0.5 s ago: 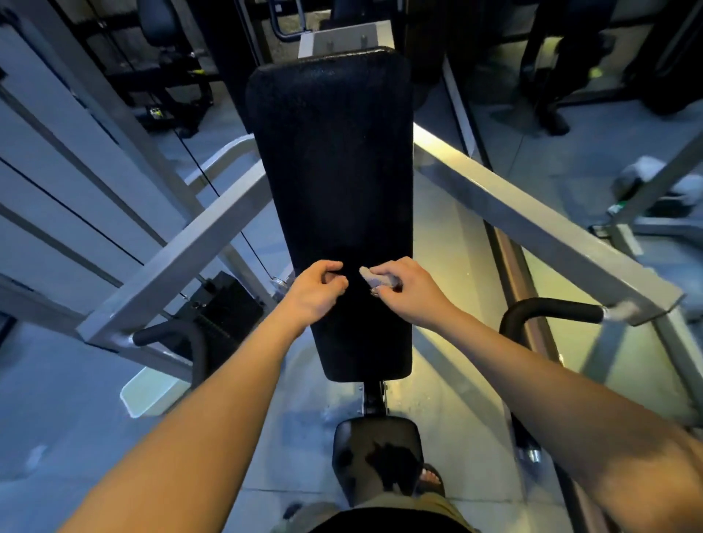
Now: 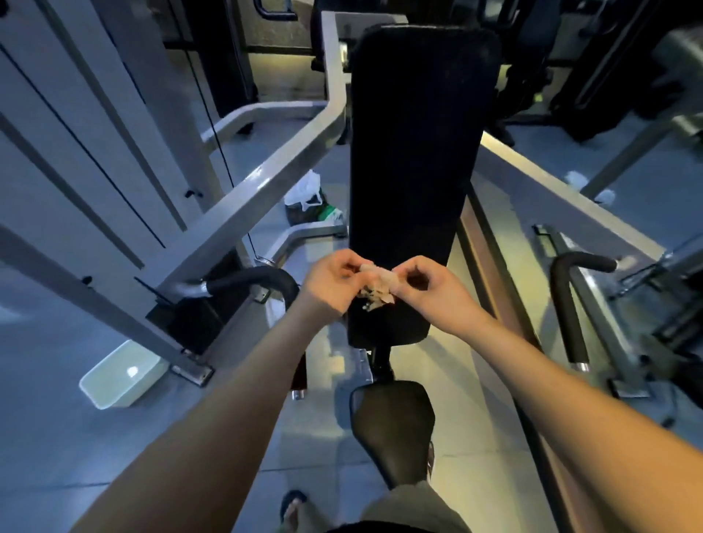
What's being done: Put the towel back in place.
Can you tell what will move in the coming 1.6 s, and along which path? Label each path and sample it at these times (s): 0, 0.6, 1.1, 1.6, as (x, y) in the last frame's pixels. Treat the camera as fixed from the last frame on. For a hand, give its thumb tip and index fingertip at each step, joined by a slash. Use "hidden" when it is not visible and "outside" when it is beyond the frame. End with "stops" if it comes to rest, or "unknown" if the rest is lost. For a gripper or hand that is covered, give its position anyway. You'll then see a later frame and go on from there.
small beige towel: (378, 286) (317, 271) (275, 245) (206, 195)
left hand: (374, 274)/(372, 271) (304, 249)/(327, 250) (247, 241)/(237, 246) (156, 151)/(160, 166)
right hand: (389, 284)/(391, 277) (333, 278)/(326, 269) (297, 227)/(304, 245) (243, 207)/(241, 203)

